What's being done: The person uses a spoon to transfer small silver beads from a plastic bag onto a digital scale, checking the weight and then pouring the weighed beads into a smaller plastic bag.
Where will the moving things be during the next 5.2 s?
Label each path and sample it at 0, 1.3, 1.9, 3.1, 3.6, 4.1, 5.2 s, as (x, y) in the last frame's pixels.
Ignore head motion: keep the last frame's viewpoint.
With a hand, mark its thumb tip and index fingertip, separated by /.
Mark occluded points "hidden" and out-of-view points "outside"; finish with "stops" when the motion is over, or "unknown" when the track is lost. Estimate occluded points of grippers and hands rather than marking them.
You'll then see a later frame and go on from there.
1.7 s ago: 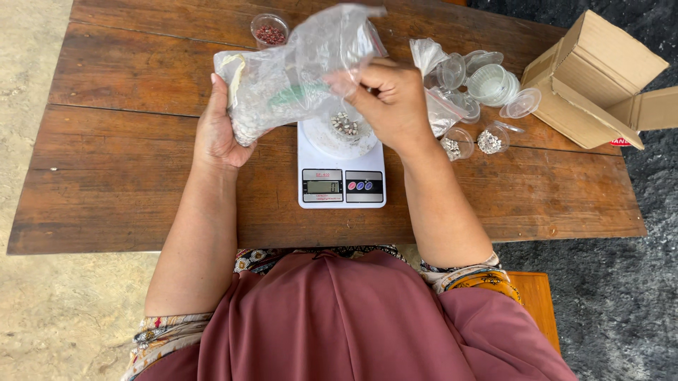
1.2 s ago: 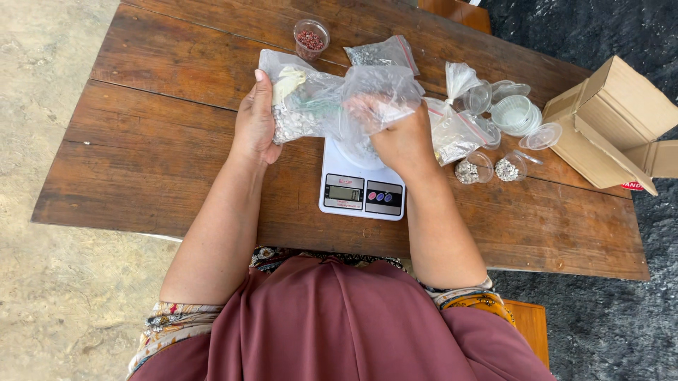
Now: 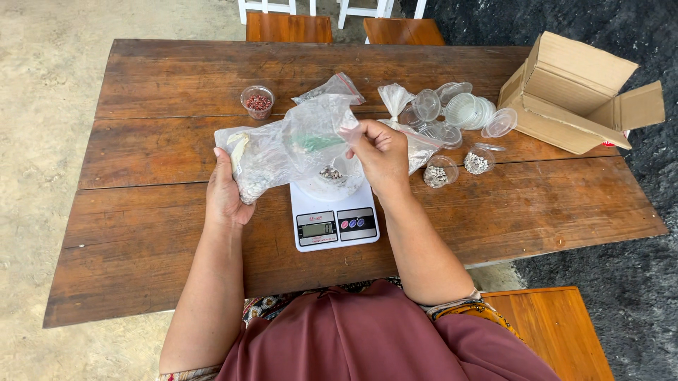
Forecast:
large clear plastic bag of beads: (284, 146) (282, 147) (282, 160) (281, 151) (265, 130) (263, 131) (281, 156)
green plastic spoon: (323, 141) (334, 139) (278, 169) (336, 139) (379, 148) (347, 157) (276, 164)
left hand: (217, 146)/(242, 144) (219, 144)/(243, 149) (220, 149)/(243, 150) (212, 147)/(238, 147) (194, 145)/(225, 146) (193, 146)/(226, 148) (213, 147)/(240, 148)
right hand: (348, 134)/(344, 138) (365, 134)/(356, 128) (294, 160)/(303, 154) (371, 135)/(363, 128) (412, 144)/(405, 137) (367, 160)/(357, 157) (303, 156)/(310, 158)

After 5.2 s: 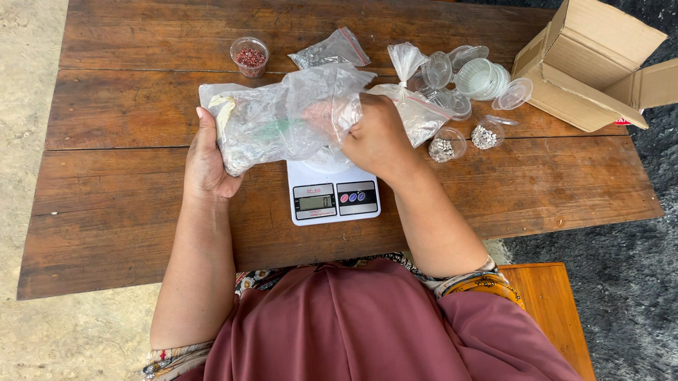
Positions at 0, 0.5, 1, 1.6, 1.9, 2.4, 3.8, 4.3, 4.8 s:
large clear plastic bag of beads: (281, 116) (277, 124) (281, 125) (287, 126) (290, 126) (285, 117) (253, 78) (255, 82) (260, 88)
green plastic spoon: (279, 126) (270, 134) (277, 143) (291, 136) (293, 135) (322, 116) (387, 110) (354, 121) (356, 153)
left hand: (202, 101)/(233, 105) (220, 111)/(233, 105) (224, 110)/(239, 104) (220, 108)/(237, 102) (219, 108)/(236, 102) (213, 106)/(231, 101) (184, 102)/(218, 109) (185, 103)/(220, 110) (191, 102)/(226, 110)
right hand: (310, 117)/(319, 120) (290, 129)/(296, 126) (309, 129)/(305, 129) (321, 124)/(318, 127) (332, 123)/(324, 118) (366, 112)/(352, 115) (425, 110)/(419, 101) (385, 131)/(377, 126) (395, 142)/(385, 143)

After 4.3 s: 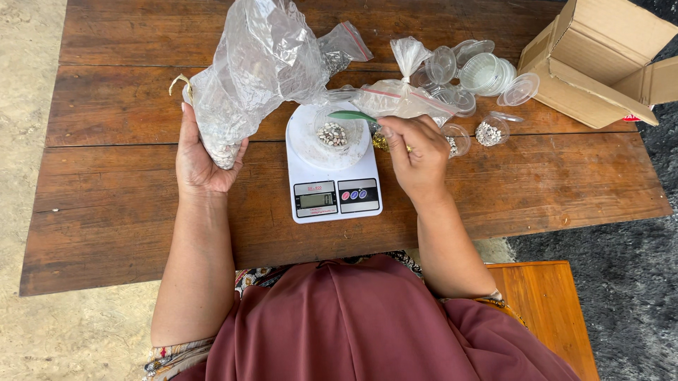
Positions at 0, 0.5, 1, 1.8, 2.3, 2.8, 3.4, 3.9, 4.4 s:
large clear plastic bag of beads: (254, 76) (260, 82) (257, 76) (295, 116) (305, 120) (301, 121) (286, 119) (282, 96) (287, 98)
green plastic spoon: (355, 115) (357, 149) (383, 126) (334, 112) (321, 105) (301, 126) (283, 124) (270, 133) (271, 134)
left hand: (183, 97)/(219, 104) (189, 97)/(225, 105) (200, 103)/(224, 105) (209, 108)/(235, 96) (235, 130)/(238, 101) (221, 111)/(244, 109) (237, 119)/(241, 103) (208, 106)/(226, 99) (210, 107)/(228, 102)
right hand: (387, 126)/(378, 121) (397, 137)/(387, 139) (429, 125)/(420, 124) (386, 114)/(377, 106) (343, 115)/(351, 98) (336, 124)/(342, 106) (337, 126)/(327, 113) (384, 156)/(365, 153) (355, 201)/(349, 200)

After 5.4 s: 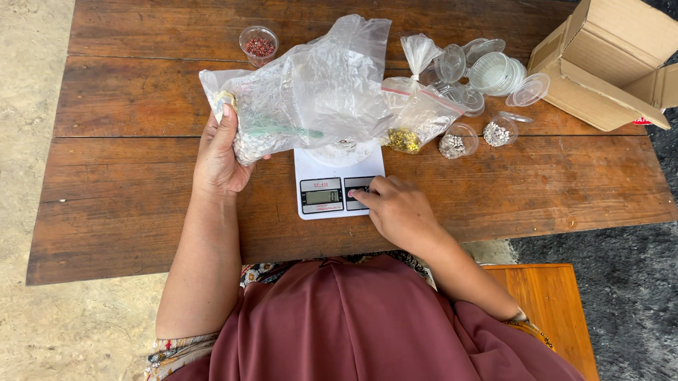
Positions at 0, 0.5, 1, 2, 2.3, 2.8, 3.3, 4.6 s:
large clear plastic bag of beads: (299, 95) (298, 95) (304, 96) (316, 123) (307, 126) (306, 106) (307, 114) (304, 118)
green plastic spoon: (278, 128) (277, 127) (280, 129) (298, 144) (291, 139) (309, 124) (316, 121) (306, 129)
left hand: (228, 101)/(241, 97) (228, 104)/(241, 101) (231, 102)/(246, 99) (254, 115)/(252, 98) (251, 111)/(244, 96) (237, 110)/(244, 92) (215, 101)/(252, 98) (234, 101)/(255, 96)
right hand: (377, 203)/(358, 199) (363, 202)/(354, 197) (362, 202)/(353, 198) (353, 128)/(338, 114) (333, 143)/(328, 147) (377, 110)/(381, 74) (339, 127)/(354, 123) (328, 122)/(329, 113)

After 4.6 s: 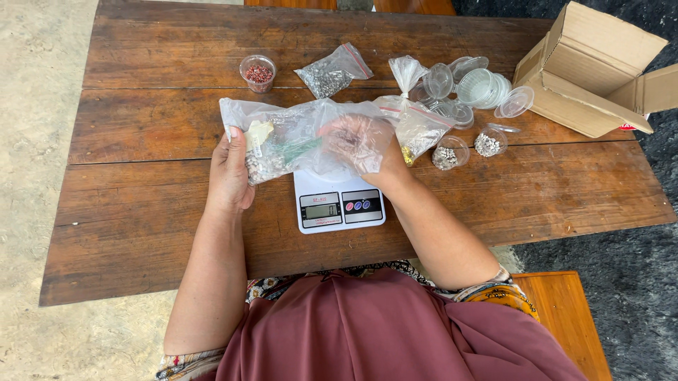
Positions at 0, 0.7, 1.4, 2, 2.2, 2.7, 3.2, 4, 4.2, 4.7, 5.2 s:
large clear plastic bag of beads: (300, 138) (306, 127) (277, 104) (278, 103) (279, 104) stops
green plastic spoon: (301, 148) (336, 132) (399, 109) (364, 136) (363, 137) (363, 136) (344, 148) (342, 151) (342, 151) (346, 149) (355, 137)
left hand: (234, 125)/(254, 120) (223, 124)/(251, 124) (198, 115)/(236, 121) (204, 117)/(240, 125) (205, 117)/(241, 125) stops
right hand: (321, 140)/(322, 132) (370, 132)/(371, 122) (443, 112)/(446, 104) (387, 139)/(386, 133) (387, 142)/(384, 136) (392, 142)/(387, 136) (371, 152)/(355, 152) (367, 152)/(350, 154) (367, 151)/(351, 152) (374, 152)/(359, 153) (383, 148)/(372, 147)

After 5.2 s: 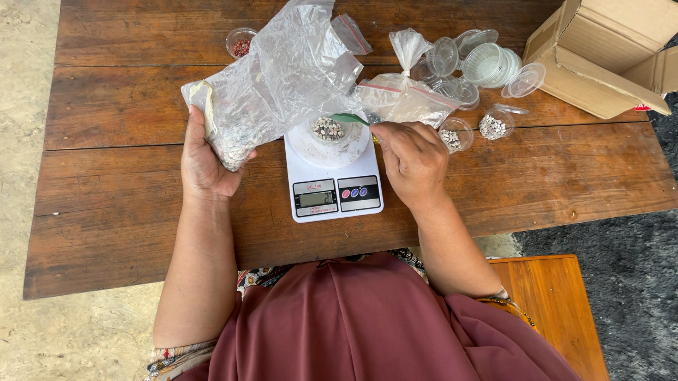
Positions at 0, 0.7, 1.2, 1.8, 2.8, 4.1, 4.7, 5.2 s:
large clear plastic bag of beads: (271, 85) (272, 86) (275, 88) (276, 93) (299, 121) (299, 119) (272, 96) (269, 92)
green plastic spoon: (352, 119) (363, 112) (357, 115) (383, 91) (285, 146) (357, 113) (399, 96) (361, 108)
left hand: (189, 100)/(231, 108) (188, 99)/(232, 108) (190, 98)/(231, 108) (197, 99)/(235, 106) (216, 101)/(244, 108) (213, 103)/(241, 105) (181, 96)/(222, 102) (178, 99)/(221, 103)
right hand: (382, 130)/(371, 130) (395, 125)/(384, 122) (389, 126)/(377, 124) (435, 102)/(435, 95) (314, 138)/(323, 132) (402, 107)/(401, 100) (448, 97)/(448, 89) (382, 112)/(372, 109)

